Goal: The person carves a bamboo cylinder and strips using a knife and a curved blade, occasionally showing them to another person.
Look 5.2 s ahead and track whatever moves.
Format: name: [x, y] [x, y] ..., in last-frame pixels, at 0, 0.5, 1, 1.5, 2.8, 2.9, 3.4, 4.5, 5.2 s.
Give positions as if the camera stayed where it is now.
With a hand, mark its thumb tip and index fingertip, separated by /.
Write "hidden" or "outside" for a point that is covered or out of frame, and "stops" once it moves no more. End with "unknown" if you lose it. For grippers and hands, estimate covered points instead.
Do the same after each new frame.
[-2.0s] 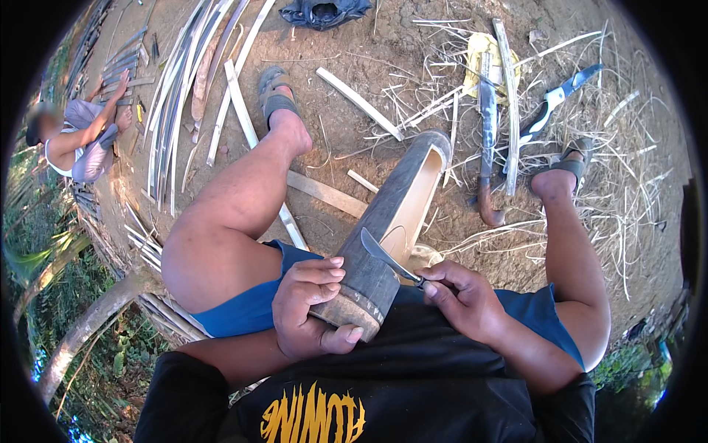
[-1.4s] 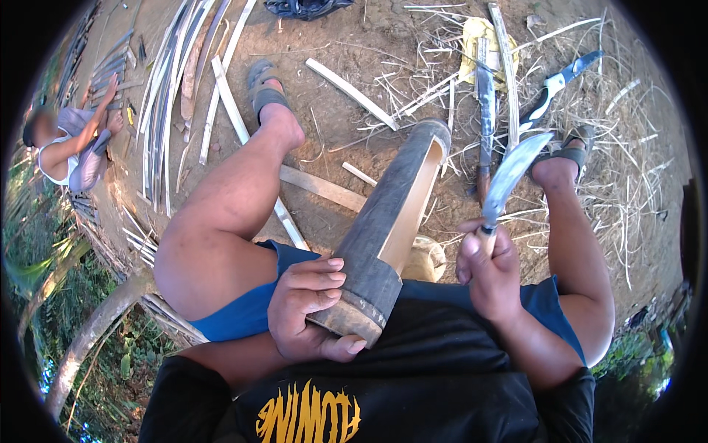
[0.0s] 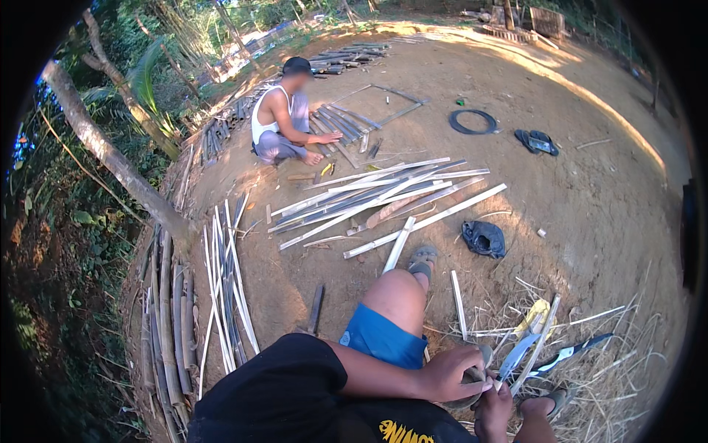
bamboo cylinder with a carved slot: [473, 379] [467, 392] [471, 365] [488, 351] [517, 337] [517, 337] [531, 336] stops
curved knife with a pale wooden handle: [506, 370] [515, 362] [522, 348] [545, 321] [571, 324] [572, 325] [588, 326] stops
left hand: [484, 386]/[478, 369] [489, 384]/[480, 368] [503, 346]/[493, 342] [517, 332]/[519, 326] [530, 275]/[535, 311] [530, 276]/[534, 309] [536, 321]/[545, 305] [531, 334]/[542, 304] [522, 337]/[521, 334]
right hand: [489, 380]/[485, 373] [498, 374]/[493, 373] [504, 367]/[506, 358] [515, 354]/[530, 335] [540, 345]/[551, 340] [542, 345]/[552, 340] [564, 336]/[567, 338] stops

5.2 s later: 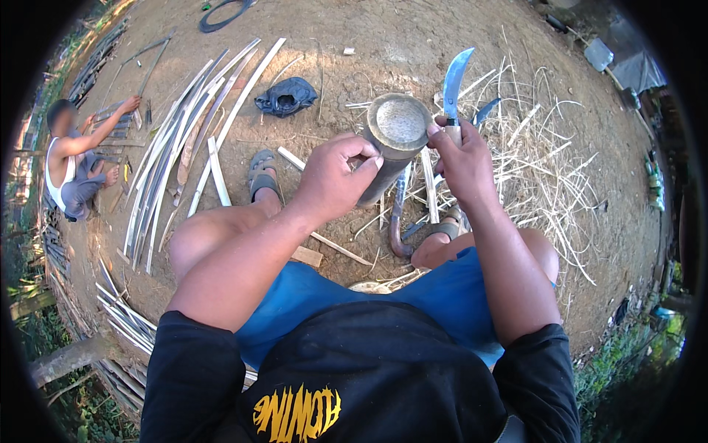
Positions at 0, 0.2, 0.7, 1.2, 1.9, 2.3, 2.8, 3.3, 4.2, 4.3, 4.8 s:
curved knife with a pale wooden handle: [451, 97] [453, 96] [448, 96] [444, 98] [443, 96] [450, 95] [440, 98] stops
left hand: [376, 162]/[373, 160] [375, 190]/[373, 186] [378, 149]/[368, 157] [374, 143]/[367, 159] [365, 155]/[366, 161] [359, 188]/[356, 180] [368, 150]/[361, 157] [362, 143]/[364, 148] [359, 150]/[357, 155] stops
right hand: [430, 127]/[439, 128] [433, 125]/[440, 125] [428, 130]/[437, 129] [425, 133]/[433, 131] [424, 132]/[433, 129] [430, 129]/[438, 127] [420, 135]/[431, 131] stops

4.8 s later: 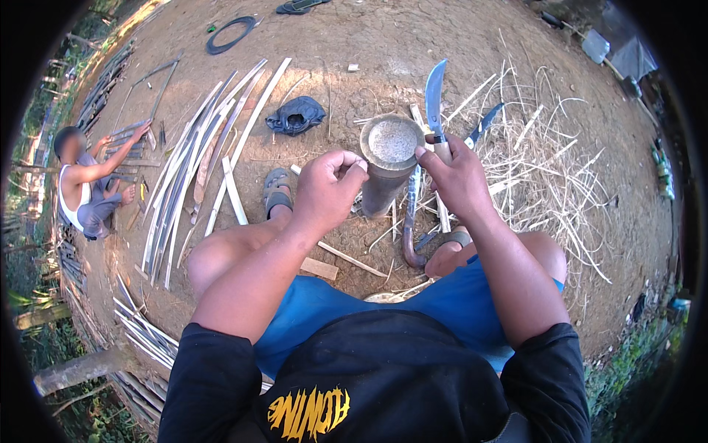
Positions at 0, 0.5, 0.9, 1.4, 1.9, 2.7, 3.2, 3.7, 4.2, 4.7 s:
bamboo cylinder with a carved slot: [387, 166] [387, 166] [381, 170] [363, 163] [357, 167] [351, 167] stops
curved knife with a pale wooden handle: [434, 110] [434, 110] [422, 118] [421, 147] [416, 146] [411, 152] [411, 151] [409, 153] stops
left hand: [362, 166]/[363, 170] [362, 184]/[361, 182] [360, 164]/[356, 129] [373, 178]/[362, 157] [374, 175]/[366, 144] [372, 166]/[365, 128] [367, 163]/[355, 138] [366, 162]/[354, 130] [365, 156]/[352, 119] [368, 161]/[352, 134]
right hand: [419, 150]/[430, 147] [418, 151]/[430, 148] [406, 161]/[422, 159] [409, 188]/[417, 174] [411, 190]/[418, 176] [406, 195]/[411, 180] [408, 198]/[412, 182] [406, 202]/[411, 185] stops

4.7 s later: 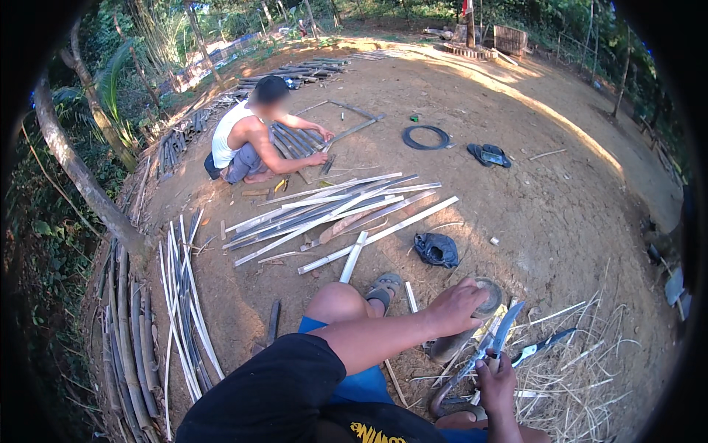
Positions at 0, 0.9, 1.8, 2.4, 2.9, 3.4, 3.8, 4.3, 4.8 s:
bamboo cylinder with a carved slot: [466, 319] [466, 323] [465, 320] [463, 320] [458, 322] [455, 328] [454, 328] [454, 331] [458, 327]
left hand: [479, 322]/[482, 300] [470, 330]/[483, 302] [482, 309]/[483, 291] [480, 295]/[480, 283] [487, 296]/[484, 290] [485, 311]/[495, 289] [488, 304]/[493, 289] [485, 321]/[489, 303] [487, 315]/[500, 297]
right hand: [479, 364]/[488, 355] [477, 365]/[485, 355] [479, 364]/[488, 355] [478, 364]/[486, 355] [483, 363]/[490, 354] [493, 353]/[499, 345] [490, 354]/[501, 347] stops

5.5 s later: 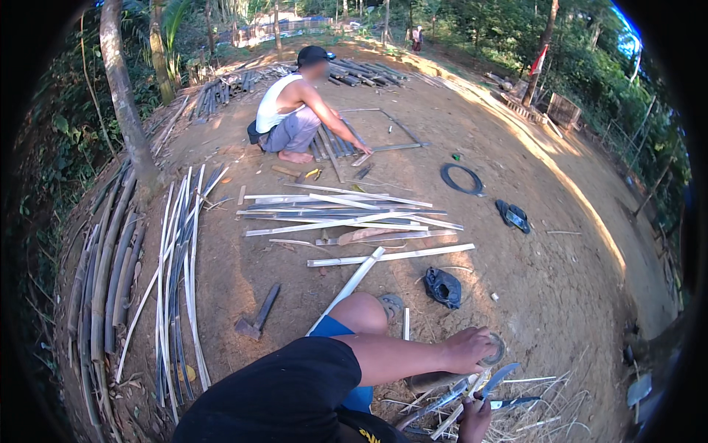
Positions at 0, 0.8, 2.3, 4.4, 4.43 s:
curved knife with a pale wooden handle: [491, 384] [491, 383] [488, 385] [508, 391] [511, 390]
left hand: [480, 372]/[490, 352] [478, 368]/[490, 351] [477, 368]/[495, 354] [492, 377]/[500, 357] [495, 376]/[502, 357]
right hand: [467, 401]/[475, 396] [466, 400]/[474, 397] [464, 401]/[472, 397] [496, 393]/[494, 391] [499, 392]/[496, 390]

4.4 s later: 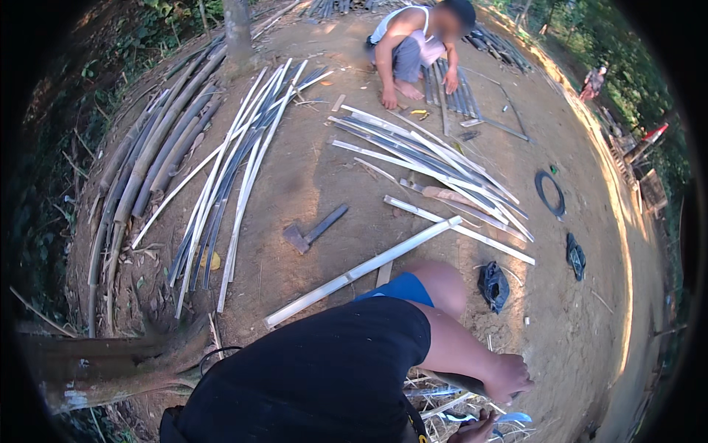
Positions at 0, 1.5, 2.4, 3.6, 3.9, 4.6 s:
bamboo cylinder with a carved slot: [471, 383] [473, 382] hidden [496, 385] stops
curved knife with a pale wooden handle: [503, 419] [516, 407] [505, 415] [502, 416] [500, 413] [496, 405]
right hand: [495, 414]/[491, 410] [504, 403]/[496, 401] [489, 411]/[483, 409] [484, 413]/[484, 412] [482, 410]/[483, 408] [474, 403]/[473, 403]

